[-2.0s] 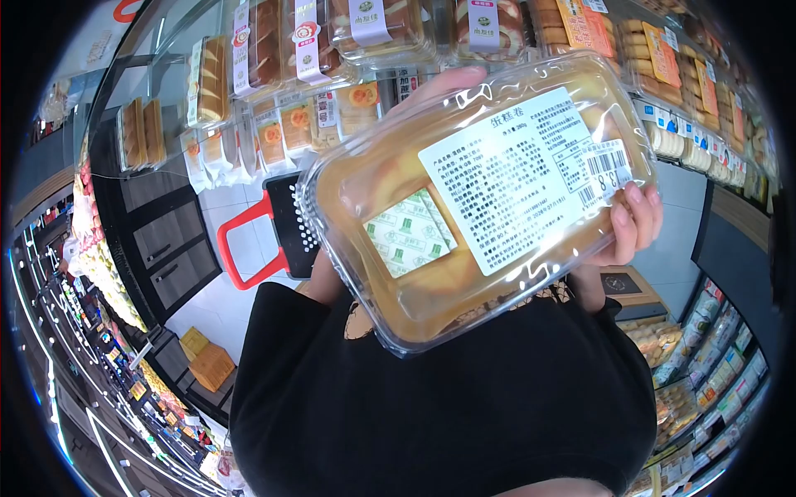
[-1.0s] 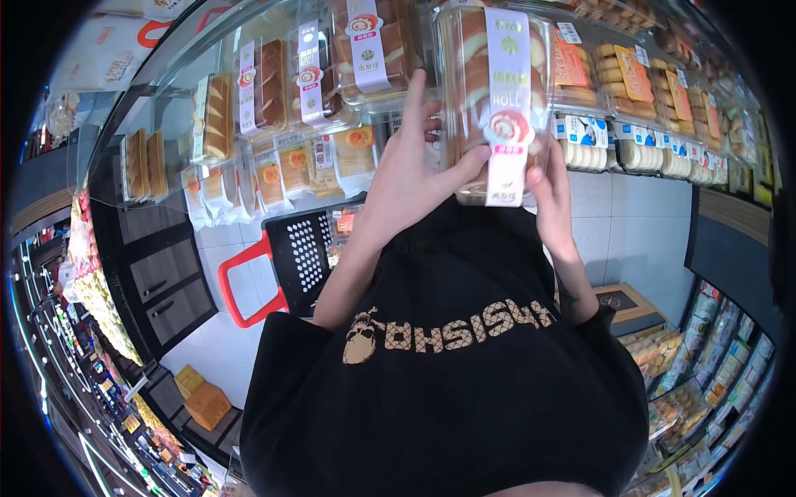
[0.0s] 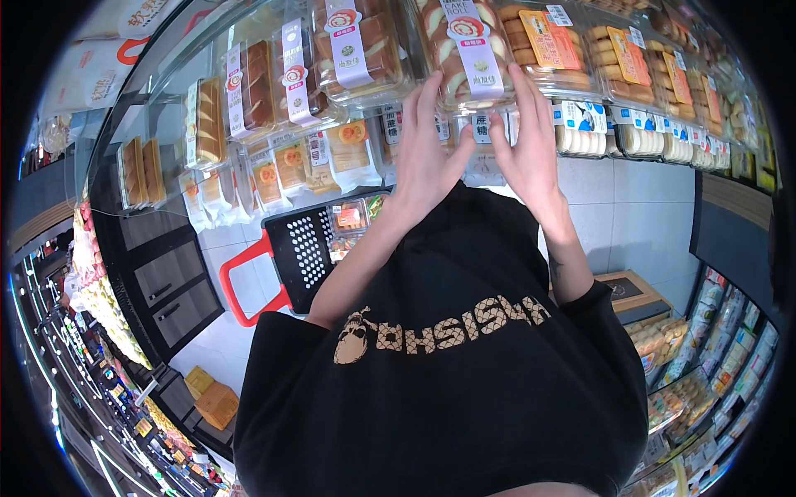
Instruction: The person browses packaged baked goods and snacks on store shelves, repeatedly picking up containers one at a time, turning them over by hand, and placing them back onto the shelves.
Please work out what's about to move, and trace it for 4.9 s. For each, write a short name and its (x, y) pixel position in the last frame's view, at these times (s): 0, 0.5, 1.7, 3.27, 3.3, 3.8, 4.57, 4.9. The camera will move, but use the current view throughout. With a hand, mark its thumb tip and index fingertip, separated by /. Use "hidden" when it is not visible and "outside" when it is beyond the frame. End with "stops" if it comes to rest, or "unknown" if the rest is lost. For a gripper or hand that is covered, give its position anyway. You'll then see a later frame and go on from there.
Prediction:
clear box of cake roll: (465, 47) (436, 23) stops
black shopping basket with red handle: (317, 252) (317, 252) (371, 255) (419, 259) (422, 259) (396, 243) stops
left hand: (471, 128)/(433, 77) (431, 167)/(431, 157) (427, 275)/(412, 279) (480, 265)/(469, 261) (482, 267)/(473, 262) (481, 309)/(482, 311) (548, 199)/(546, 196) (591, 130)/(588, 123)
right hand: (505, 118)/(518, 69) (487, 142)/(500, 115) (413, 228)/(402, 218) (472, 219)/(450, 214) (474, 221)/(453, 215) (585, 242)/(584, 237) (607, 232)/(606, 232) (629, 175)/(622, 170)

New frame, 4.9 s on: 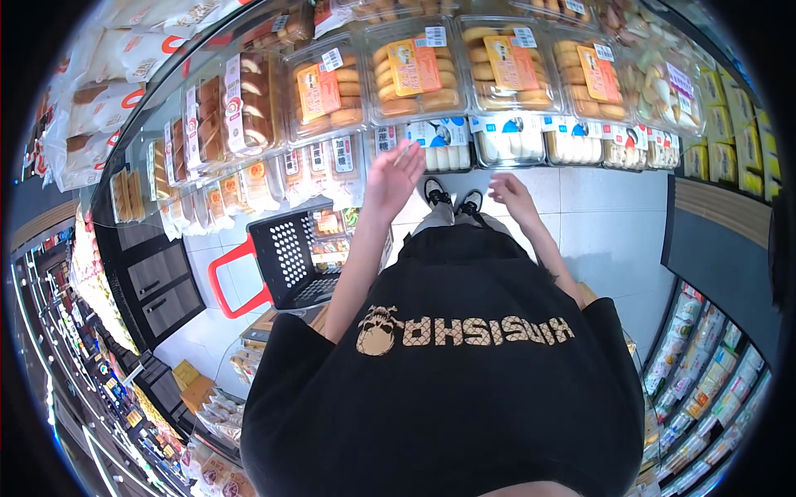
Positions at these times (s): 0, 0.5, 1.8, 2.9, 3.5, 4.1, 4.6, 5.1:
clear box of golden round pastries with orange label: (414, 70) (414, 70) (428, 102) (415, 101) (411, 84) (411, 73) stops
clear box of browned round pastries with orange label: (507, 66) (507, 66) (507, 66) (507, 66) (507, 66) (507, 66) (507, 66) (519, 99)
left hand: (395, 151)/(408, 142) (380, 130)/(393, 130) (388, 165)/(387, 128) (400, 144)/(403, 146) (390, 139)/(388, 128) (408, 158)/(410, 141) (468, 133)/(486, 123) (477, 139)/(480, 158)
right hand: (497, 184)/(492, 179) (469, 125)/(455, 125) (447, 167)/(457, 129) (455, 137)/(456, 137) (467, 123)/(466, 115) (468, 128)/(474, 121) (561, 129)/(549, 120) (557, 144)/(546, 141)

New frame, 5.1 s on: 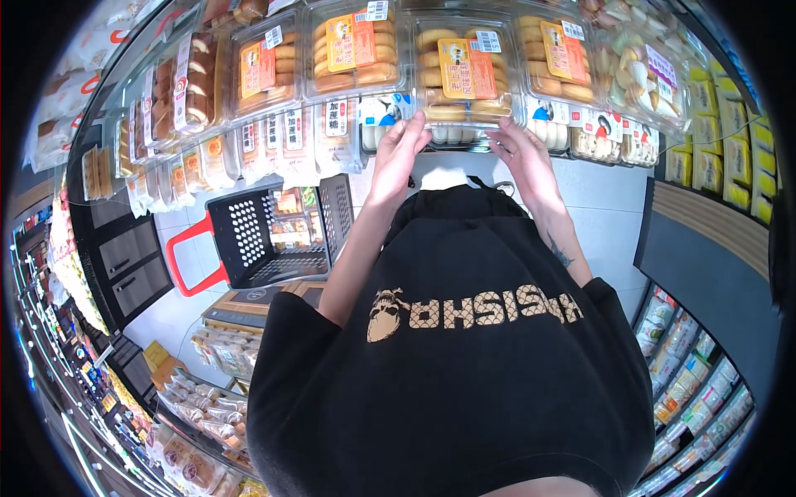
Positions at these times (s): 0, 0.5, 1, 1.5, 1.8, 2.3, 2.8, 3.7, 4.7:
clear box of browned round pastries with orange label: (464, 72) (483, 101) (481, 107) (463, 199) (465, 103) (455, 70) (444, 43) stops
clear box of pastel cake wedges with purple label: (647, 77) (647, 77) (647, 77) (647, 77) (647, 77) (647, 77) (647, 77) (647, 77) (642, 141)
left hand: (418, 116)/(421, 136) (401, 141)/(391, 145) (417, 143)/(411, 111) (421, 125)/(412, 76) (428, 172)/(426, 128) (419, 116)/(412, 108) (413, 97)/(422, 99) (527, 136)/(529, 129) (619, 147)/(629, 113)
right hand: (510, 124)/(499, 122) (481, 193)/(482, 151) (480, 193)/(486, 147) (515, 163)/(539, 100) (505, 164)/(517, 112) (504, 119)/(490, 116) (505, 103)/(490, 98) (623, 156)/(609, 139) (654, 174)/(666, 136)

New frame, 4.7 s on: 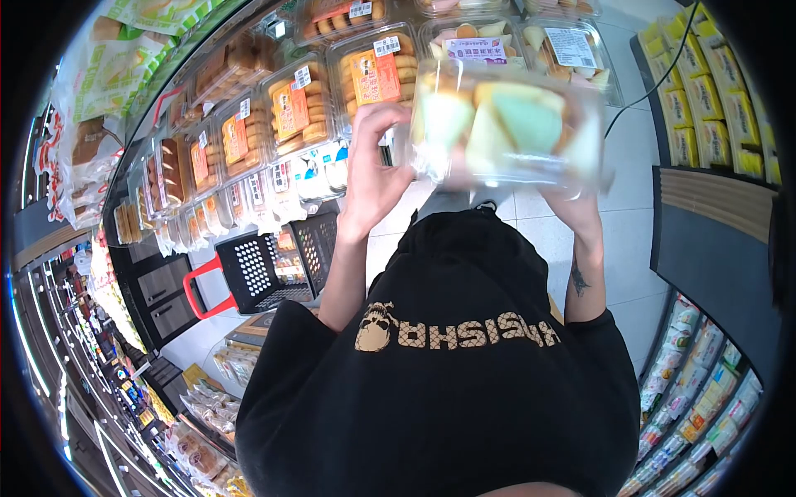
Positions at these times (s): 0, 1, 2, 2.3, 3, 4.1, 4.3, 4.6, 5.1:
clear box of pastel cake wedges with purple label: (507, 127) (477, 50) (486, 65) stops
black tray of white cakes with blue-white sleeve: (427, 146) (427, 146) (427, 146) (423, 144) (404, 247) (319, 295) (312, 296) (275, 343) (326, 282)
left hand: (431, 154)/(405, 116) (443, 75)/(431, 69) (405, 169)/(415, 179) (401, 162)/(414, 166) (379, 242)/(391, 237) (322, 292)/(306, 246) (320, 307)/(301, 251) (281, 302)/(274, 271) (333, 287)/(326, 249)
right hand: (514, 166)/(532, 107) (548, 91)/(537, 80) (452, 164)/(448, 168) (449, 155)/(448, 157) (425, 287)/(439, 262) (373, 308)/(386, 281) (365, 315)/(376, 283) (345, 320)/(353, 310) (375, 298)/(401, 256)

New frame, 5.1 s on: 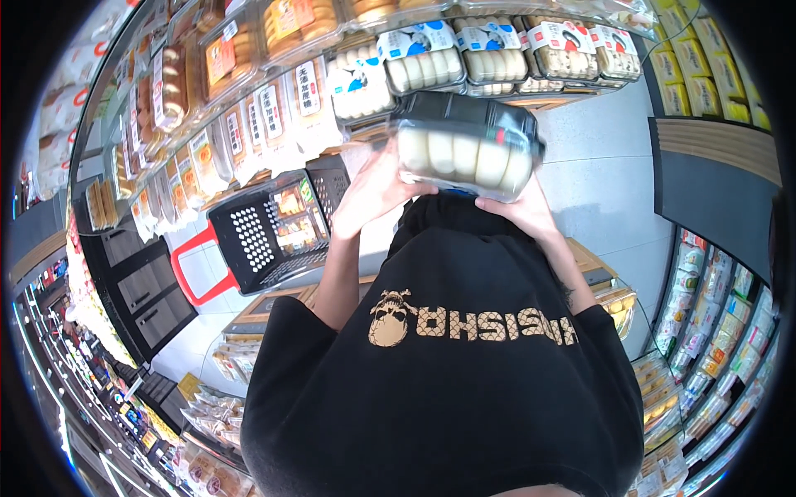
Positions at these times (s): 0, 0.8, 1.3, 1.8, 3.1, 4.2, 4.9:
black tray of white cakes with blue-white sleeve: (466, 147) (501, 54) (494, 58) (495, 49) stops
black tray of white cakes with blue-white sleeve: (422, 57) (422, 57) (422, 57) (421, 65) (293, 116) (222, 190) (358, 128)
left hand: (429, 188)/(416, 139) (489, 78)/(457, 65) (461, 87)/(448, 93) (393, 85)/(382, 100) (314, 143)/(287, 94) (330, 166)/(314, 112) (383, 169)/(369, 137)
right hand: (483, 200)/(507, 148) (516, 76)/(508, 83) (508, 73)/(503, 81) (452, 78)/(448, 90) (394, 174)/(413, 122) (395, 156)/(413, 100) (425, 174)/(446, 139)

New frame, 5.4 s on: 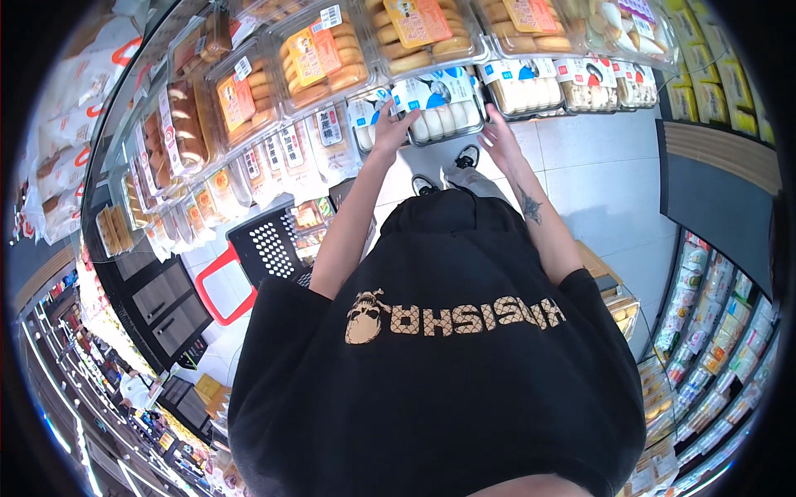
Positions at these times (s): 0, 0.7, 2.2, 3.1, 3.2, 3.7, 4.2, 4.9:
black tray of white cakes with blue-white sleeve: (438, 106) (464, 89) (372, 131) stops
black tray of white cakes with blue-white sleeve: (367, 121) (367, 121) (363, 201) (280, 236) (276, 239) (239, 280) (218, 318) (267, 309)
left hand: (420, 111)/(395, 103) (427, 103)/(398, 95) (381, 243)/(386, 210) (308, 222)/(288, 176) (305, 224)/(289, 175) (290, 229)/(289, 188) (273, 236)/(268, 192) (293, 267)/(255, 269)
right hand: (492, 107)/(483, 112) (530, 112)/(517, 117) (415, 239)/(435, 202) (376, 244)/(377, 226) (378, 242)/(376, 220) (348, 240)/(352, 225) (323, 289)/(347, 306) (374, 205)/(377, 167)

